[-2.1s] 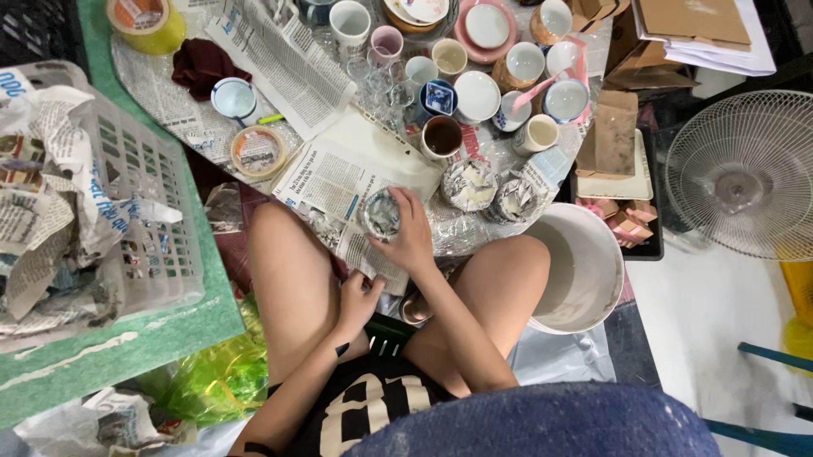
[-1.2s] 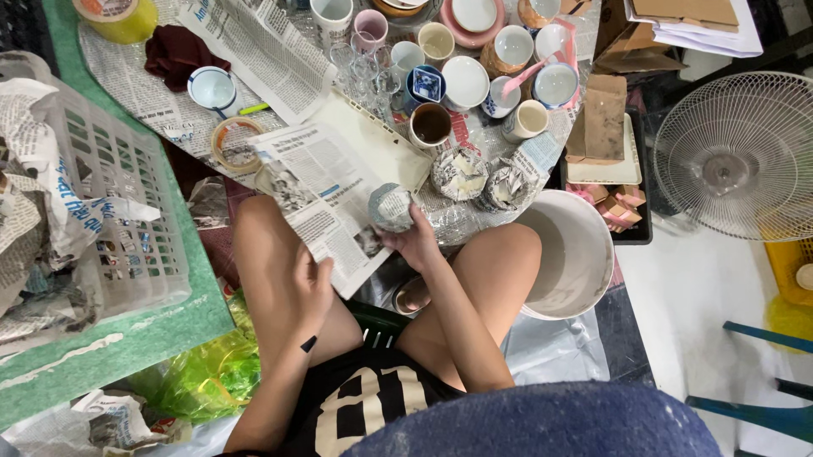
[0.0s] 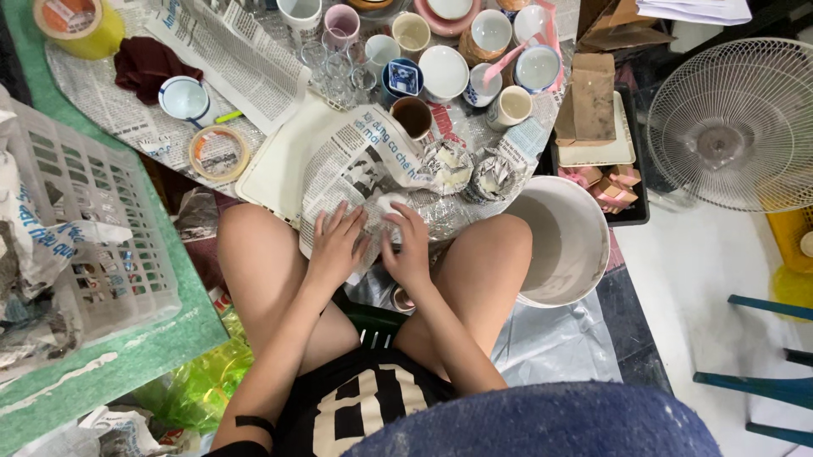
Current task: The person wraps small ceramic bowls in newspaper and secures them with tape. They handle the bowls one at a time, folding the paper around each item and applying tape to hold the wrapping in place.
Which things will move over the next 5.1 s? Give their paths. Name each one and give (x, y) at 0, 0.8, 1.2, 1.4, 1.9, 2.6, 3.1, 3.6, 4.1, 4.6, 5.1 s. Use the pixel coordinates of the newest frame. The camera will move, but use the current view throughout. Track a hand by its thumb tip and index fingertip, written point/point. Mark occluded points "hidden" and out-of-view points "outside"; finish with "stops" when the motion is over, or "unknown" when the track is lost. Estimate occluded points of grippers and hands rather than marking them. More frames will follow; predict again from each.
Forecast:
newspaper wrapping sheet: (360, 182) (361, 192) (360, 198) (360, 197) (356, 195) (357, 201) (355, 201) (354, 201) (346, 204) (345, 202) (370, 210)
left hand: (367, 238)/(364, 212) (360, 230)/(356, 205) (366, 228)/(353, 200) (371, 229)/(356, 198) (370, 226)/(360, 199) (360, 228)/(346, 191) (362, 231)/(358, 192) (371, 229)/(361, 200) (373, 229)/(363, 185) stops
right hand: (385, 234)/(387, 216) (381, 231)/(367, 201) (373, 219)/(364, 188) (377, 221)/(365, 189) (380, 213)/(372, 191) (378, 217)/(373, 196) (373, 217)/(373, 203) (386, 209)/(377, 188) (375, 198)/(374, 176) (367, 194)/(373, 181) (379, 205)/(381, 180)

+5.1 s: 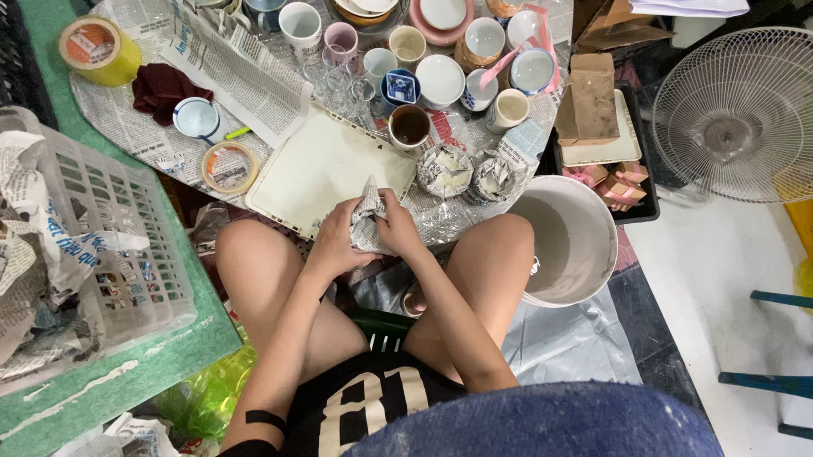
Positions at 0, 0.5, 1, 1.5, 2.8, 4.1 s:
newspaper wrapping sheet: (368, 221) (351, 226) (348, 246) (344, 226) (338, 216) (335, 207)
left hand: (376, 254)/(359, 197) (369, 249)/(331, 202) (341, 226)/(359, 226) (321, 211)/(337, 220) (343, 226)/(339, 214) (368, 258)/(357, 206)
right hand: (377, 216)/(378, 191) (365, 228)/(361, 200) (370, 216)/(367, 213) (353, 219)/(370, 203) (358, 239)/(359, 231) (391, 239)/(360, 216)

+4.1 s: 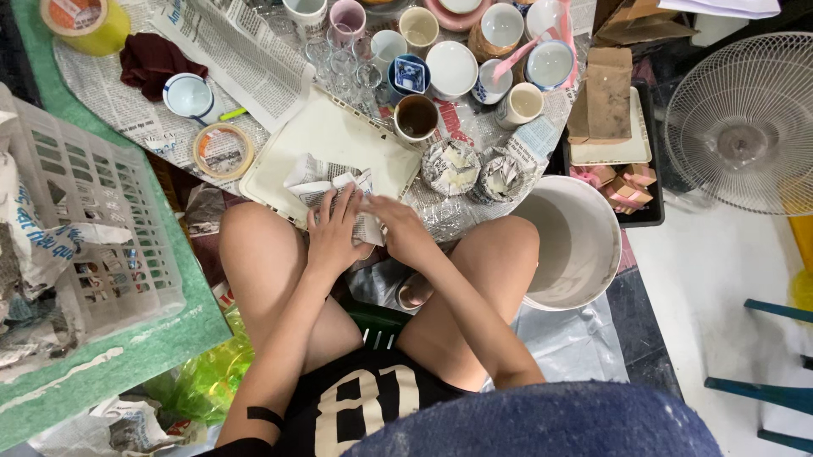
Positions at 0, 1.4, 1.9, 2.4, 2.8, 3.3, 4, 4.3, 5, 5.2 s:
newspaper wrapping sheet: (335, 194) (320, 181) (321, 182) (324, 181) (323, 181) (323, 182) (317, 192) stops
cream masking tape roll: (224, 151) (224, 151) (224, 151) (224, 151) (224, 151) (224, 151) (224, 151) (234, 155) (357, 272) (374, 287)
left hand: (367, 248)/(358, 194) (336, 230)/(349, 190) (334, 226)/(351, 190) (337, 227)/(356, 200) (339, 226)/(350, 198) (340, 225)/(351, 197) (342, 225)/(343, 195) (251, 171)/(233, 153) (366, 290)/(366, 287) (359, 303)/(382, 292)
right hand: (391, 230)/(361, 205) (349, 198)/(356, 194) (349, 197)/(362, 192) (371, 220)/(373, 210) (374, 216)/(370, 211) (366, 220)/(376, 203) (351, 235)/(358, 198) (389, 261)/(400, 226) (380, 285)/(379, 251) (396, 287)/(392, 271)

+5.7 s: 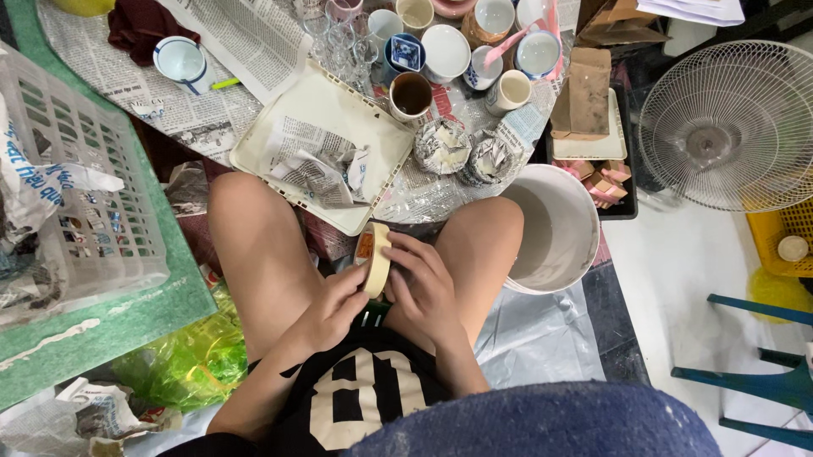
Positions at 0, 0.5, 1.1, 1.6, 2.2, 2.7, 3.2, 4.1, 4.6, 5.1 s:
cream masking tape roll: (375, 259) (372, 247) (359, 285) (367, 283) (366, 282) (357, 259) (361, 266) (400, 284) (372, 258) (361, 269)
left hand: (365, 294)/(384, 265) (374, 290)/(379, 277) (359, 289)/(356, 271) (374, 292)/(368, 278) (370, 293)/(367, 275) (365, 287)/(371, 271) (367, 286)/(376, 274) (396, 302)/(404, 287) (377, 275)/(359, 277) (366, 292)/(347, 286)
right hand: (394, 272)/(389, 250) (397, 275)/(403, 252) (403, 294)/(397, 278) (377, 289)/(395, 283) (374, 289)/(401, 281) (398, 265)/(400, 254) (403, 254)/(403, 253) (445, 249)/(436, 246) (467, 237)/(459, 238) (472, 233)/(464, 227)

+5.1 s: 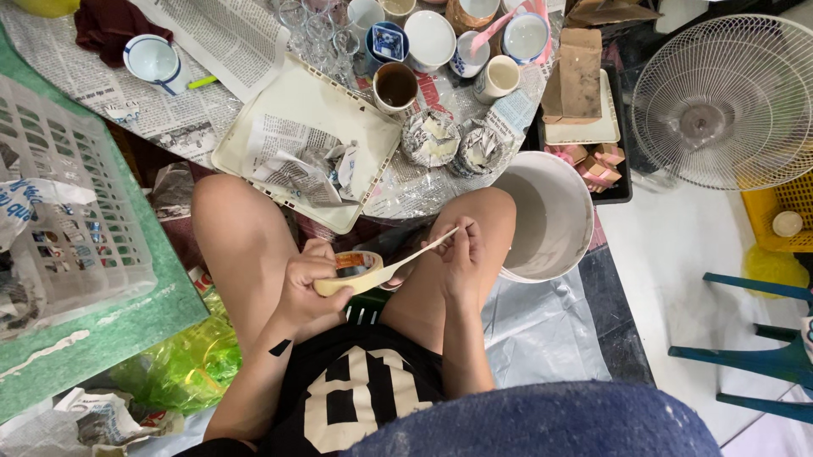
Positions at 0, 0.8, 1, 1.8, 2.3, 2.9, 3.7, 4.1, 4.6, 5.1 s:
cream masking tape roll: (348, 273) (340, 272) (351, 278) (340, 275) (270, 273) (271, 258) (289, 260) (325, 263) (336, 252) (356, 313)
strip of masking tape: (423, 249) (366, 272) (365, 277) (379, 274) hidden hidden hidden hidden hidden hidden
strip of masking tape: hidden hidden hidden hidden hidden hidden hidden hidden (394, 238) (397, 275)
left hand: (356, 294)/(336, 289) (354, 272)/(351, 252) (357, 273)/(361, 266) (365, 276)/(360, 272) (307, 257)/(300, 257) (290, 246)/(282, 245) (309, 251)/(302, 247) (353, 253)/(342, 253) (335, 270)/(331, 252) (368, 290)/(381, 305)
right hand: (463, 227)/(454, 221) (457, 230)/(448, 233) (390, 254)/(388, 247) (402, 267)/(420, 266) (450, 237)/(461, 239) (393, 193)/(407, 187) (419, 192)/(431, 186) (358, 256)/(354, 251) (423, 229)/(421, 234) (412, 264)/(412, 255)

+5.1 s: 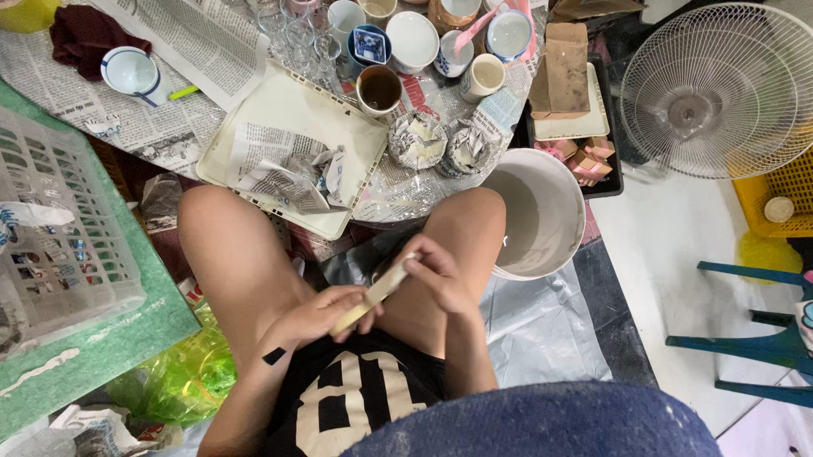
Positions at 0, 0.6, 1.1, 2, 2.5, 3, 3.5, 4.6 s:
cream masking tape roll: (352, 317) hidden hidden (307, 278) (321, 286) (326, 290) (191, 237) (179, 126)
strip of masking tape: (391, 278) (374, 290) (361, 299) (357, 278) (354, 293) (352, 294) hidden (354, 220)
left hand: (363, 294)/(376, 309) (370, 297)/(367, 293) (348, 297)/(350, 297) (328, 284)/(325, 283) (340, 296)/(336, 294) (347, 294)/(342, 296) (164, 221)/(183, 216) (328, 235)/(316, 181)
right hand: (407, 267)/(406, 258) (375, 291)/(373, 272) (364, 296)/(368, 291) (371, 290)/(368, 266) (360, 300)/(357, 283) (360, 292)/(358, 286) (376, 282)/(384, 263) (351, 209)/(334, 191)

